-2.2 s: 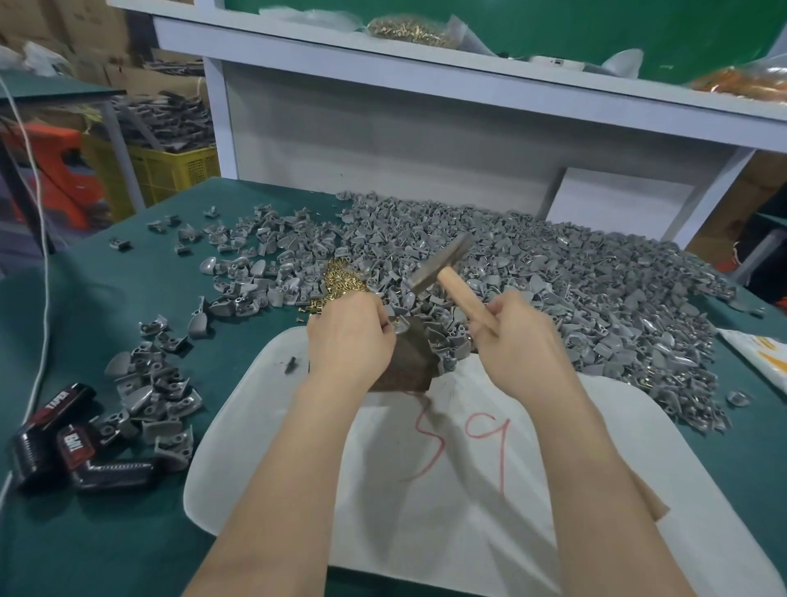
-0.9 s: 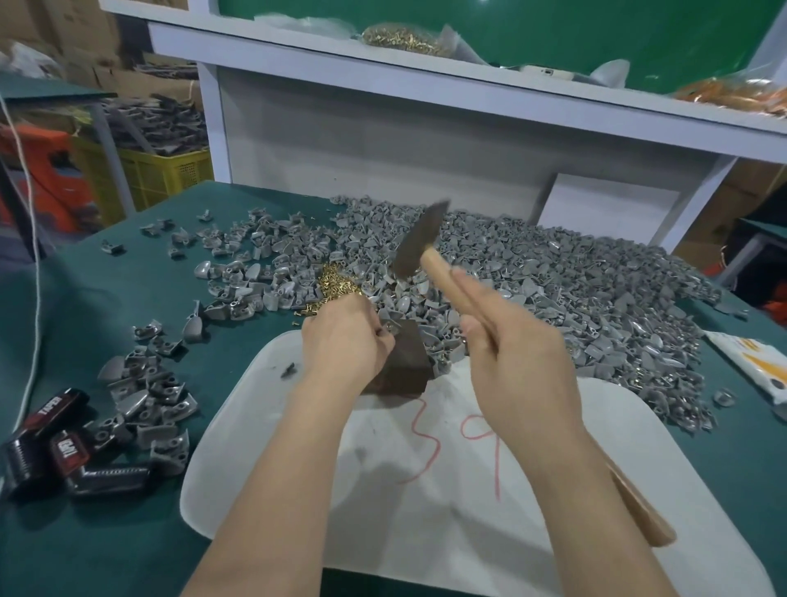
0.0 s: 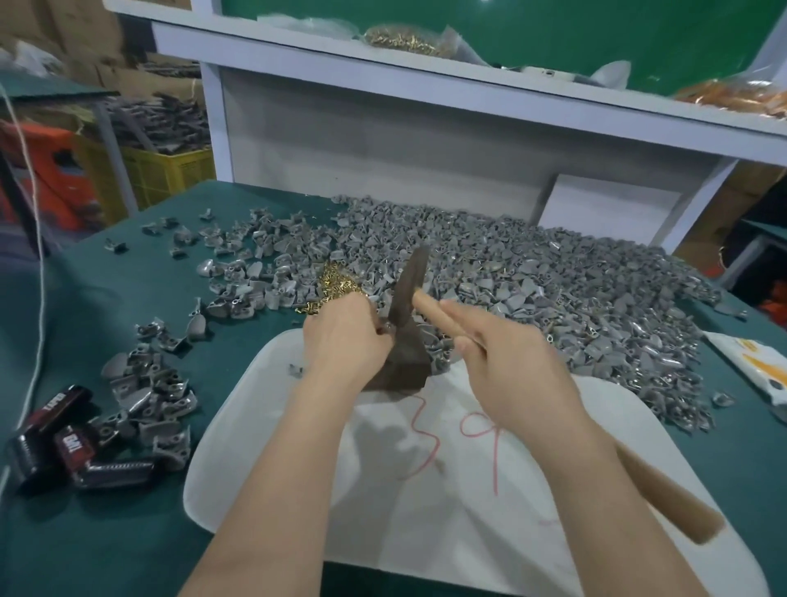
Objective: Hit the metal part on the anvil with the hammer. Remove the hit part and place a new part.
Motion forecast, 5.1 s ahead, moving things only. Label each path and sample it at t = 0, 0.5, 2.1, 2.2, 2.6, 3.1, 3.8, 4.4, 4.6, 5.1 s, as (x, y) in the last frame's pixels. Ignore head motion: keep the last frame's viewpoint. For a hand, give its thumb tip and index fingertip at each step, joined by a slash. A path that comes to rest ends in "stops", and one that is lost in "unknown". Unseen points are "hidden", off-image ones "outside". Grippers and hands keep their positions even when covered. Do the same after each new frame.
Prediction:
wooden-handled hammer: (457, 329) (453, 343) (426, 333) stops
small gray metal part: hidden hidden hidden hidden (384, 255) (390, 272) (296, 246) (312, 251) (313, 251) (408, 325)
left hand: (387, 327)/(379, 330) (377, 320)/(381, 329) (283, 222)/(280, 192) (284, 231)/(277, 201) (383, 263)/(378, 250) (387, 264)/(385, 266) (290, 252)/(291, 249) (310, 260)/(307, 253) (311, 261)/(307, 253) (396, 313)/(405, 312)
right hand: (457, 335)/(433, 292) (457, 336)/(456, 327) unknown

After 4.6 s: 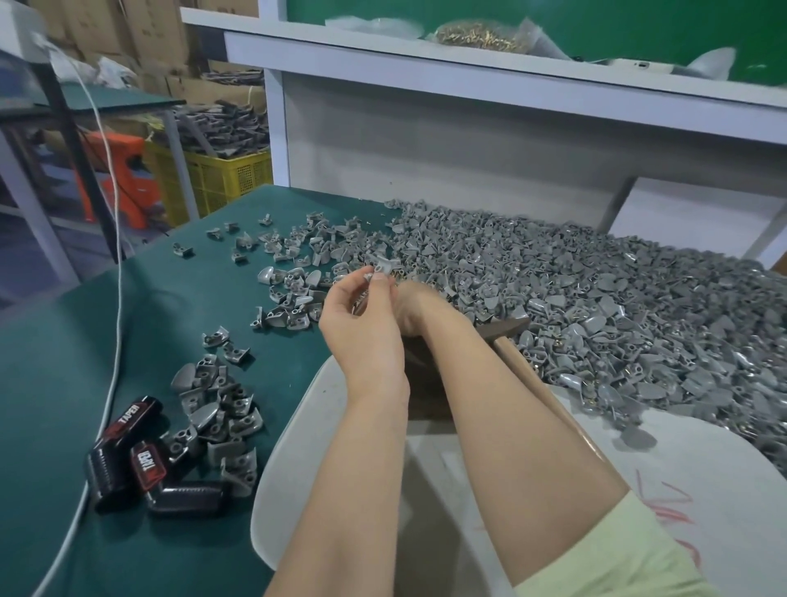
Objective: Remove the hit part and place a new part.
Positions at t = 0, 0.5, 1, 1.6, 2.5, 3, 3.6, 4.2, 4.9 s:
wooden-handled hammer: (531, 375) (531, 375) (531, 375) (531, 375) (531, 375) (531, 375) (531, 375) (531, 375) (564, 363)
small gray metal part: (382, 266) (480, 349) (476, 355) (467, 353) (468, 356) (467, 356) (467, 355) (466, 355) (473, 356)
left hand: (378, 277)/(377, 268) (466, 334)/(476, 334) (459, 345)/(465, 350) (462, 341)/(462, 350) (461, 343)/(461, 354) (461, 343)/(461, 351) (462, 344)/(466, 350) (461, 343)/(463, 348) (453, 346)/(462, 358)
right hand: (384, 308)/(393, 298) (512, 317)/(507, 315) (488, 337)/(483, 335) (473, 346)/(467, 348) (474, 348)/(464, 343) (473, 348)/(471, 352) (473, 342)/(468, 346) (476, 343)/(472, 349) (543, 367)/(544, 373)

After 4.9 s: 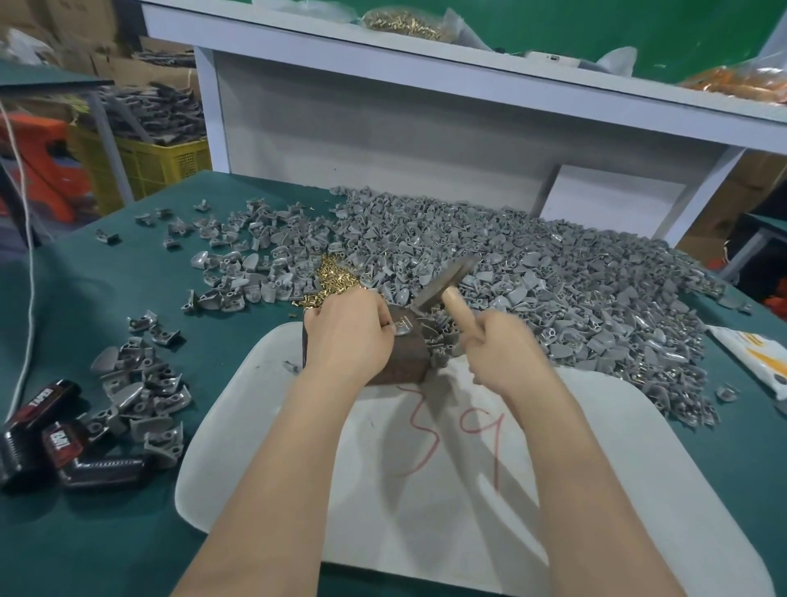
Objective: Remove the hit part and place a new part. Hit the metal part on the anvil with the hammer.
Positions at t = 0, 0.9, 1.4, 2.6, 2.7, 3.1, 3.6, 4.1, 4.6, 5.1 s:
wooden-handled hammer: (467, 320) (464, 315) (484, 312) (482, 365) stops
small gray metal part: hidden hidden hidden hidden hidden hidden hidden hidden (364, 249) (275, 242)
left hand: (384, 318)/(392, 328) (381, 319)/(385, 323) (380, 317)/(389, 324) (261, 275)/(247, 255) (263, 275)/(253, 253) (278, 271)/(273, 251) (285, 266)/(276, 246) (273, 271)/(263, 252) (367, 254)/(369, 237) (273, 251)/(264, 249)
right hand: (466, 333)/(468, 339) (468, 322)/(439, 265) (473, 320)/(478, 285) (313, 299)/(309, 284) (318, 295)/(311, 285) (329, 289)/(324, 288) (334, 282)/(319, 266) (330, 269)/(332, 271) (378, 236)/(363, 241) (345, 302)/(352, 291)

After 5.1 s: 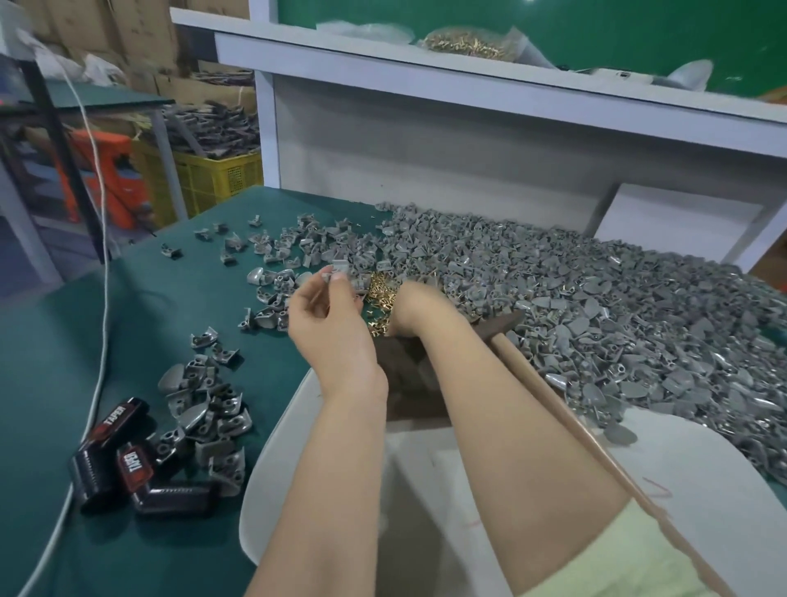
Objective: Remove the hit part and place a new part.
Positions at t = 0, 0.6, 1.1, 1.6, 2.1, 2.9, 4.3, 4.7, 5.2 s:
small gray metal part: (338, 267) (357, 270) (412, 277) (501, 317) (478, 329) (459, 354) stops
left hand: (335, 276)/(328, 274) (348, 279)/(348, 274) (403, 278)/(405, 272) (478, 306)/(482, 309) (472, 320)/(479, 324) (450, 347)/(456, 350) stops
right hand: (396, 324)/(402, 313) (392, 326)/(397, 314) (425, 293)/(410, 291) (512, 306)/(506, 297) (489, 336)/(478, 333) (465, 346)/(462, 348) (466, 345)/(459, 347) stops

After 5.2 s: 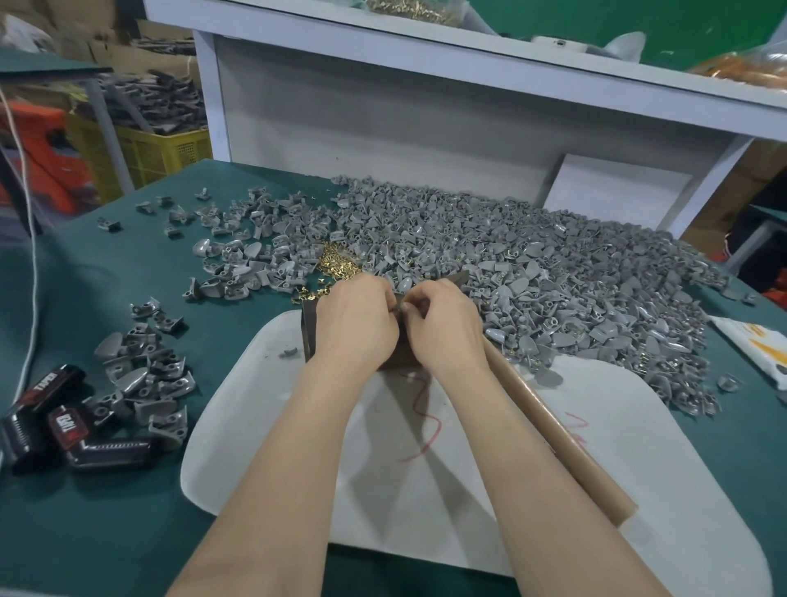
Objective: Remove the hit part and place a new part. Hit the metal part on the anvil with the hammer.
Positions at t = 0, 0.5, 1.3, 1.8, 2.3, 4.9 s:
wooden-handled hammer: (524, 396) (524, 396) (463, 326) (479, 274) (464, 311) (484, 354)
left hand: (390, 307)/(397, 308) (388, 308)/(396, 311) (392, 309)/(398, 315) (387, 307)/(389, 313) (383, 307)/(392, 313) (317, 185)/(312, 150)
right hand: (407, 299)/(401, 302) (406, 298)/(397, 304) (455, 328)/(471, 346) (469, 289)/(455, 231) (448, 315)/(415, 263) unknown

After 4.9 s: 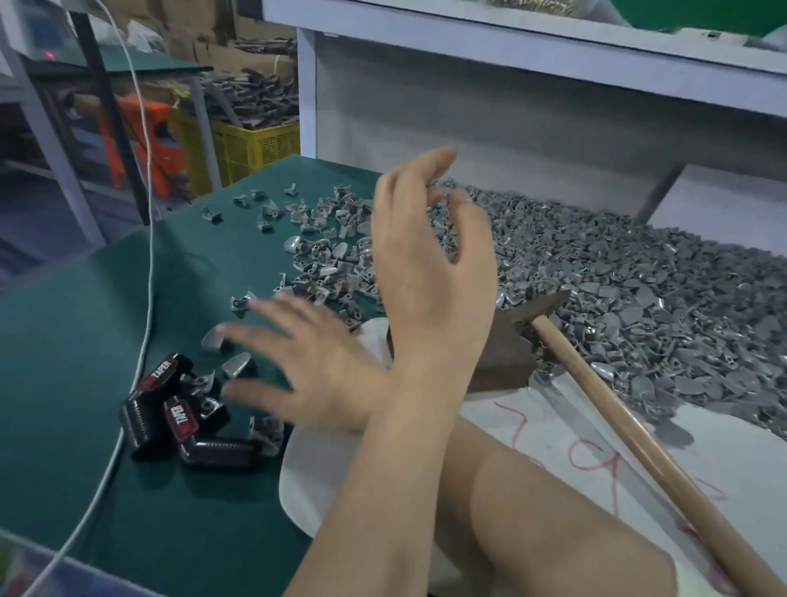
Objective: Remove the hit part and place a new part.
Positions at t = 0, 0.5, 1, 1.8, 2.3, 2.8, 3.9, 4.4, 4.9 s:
small gray metal part: hidden hidden (487, 264) (387, 227) (406, 229) (409, 232) (497, 331) (493, 330) (489, 330)
left hand: (452, 196)/(450, 157) (456, 201)/(457, 163) (486, 269)/(483, 256) (381, 233)/(379, 232) (403, 241)/(402, 235) (408, 243)/(408, 236) (480, 319)/(486, 326) stops

